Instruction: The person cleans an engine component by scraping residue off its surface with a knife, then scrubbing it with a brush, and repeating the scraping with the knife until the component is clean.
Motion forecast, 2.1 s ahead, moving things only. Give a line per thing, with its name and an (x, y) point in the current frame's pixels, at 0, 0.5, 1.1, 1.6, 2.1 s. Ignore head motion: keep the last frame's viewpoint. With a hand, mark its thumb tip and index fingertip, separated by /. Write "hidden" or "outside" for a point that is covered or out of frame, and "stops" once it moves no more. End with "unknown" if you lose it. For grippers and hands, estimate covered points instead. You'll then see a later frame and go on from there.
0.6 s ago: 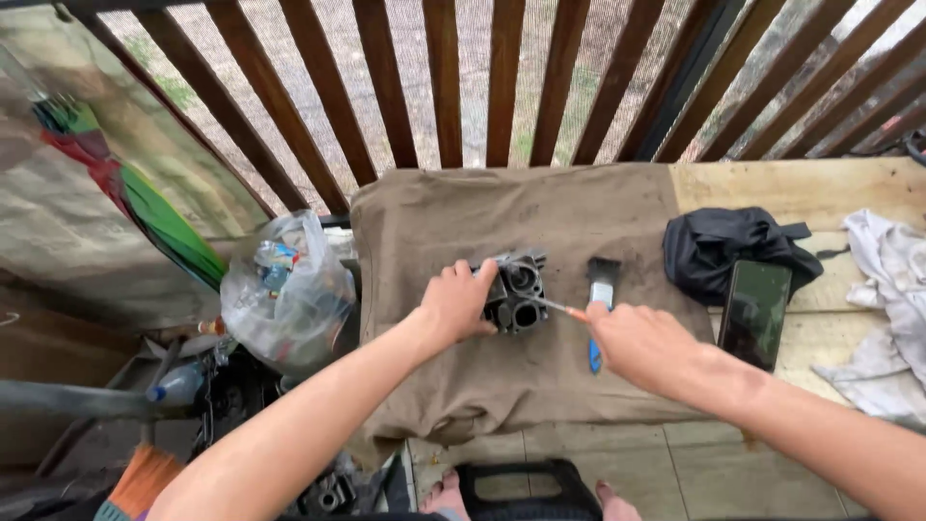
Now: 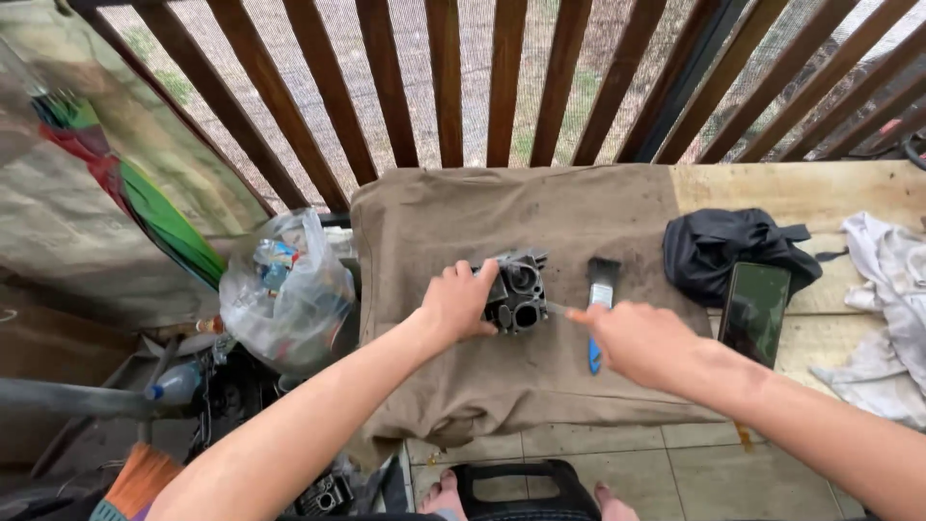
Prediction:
right hand: (594, 343)/(597, 334) (595, 328)/(606, 317) (597, 333)/(597, 314) (592, 331)/(598, 317) (608, 343)/(602, 322)

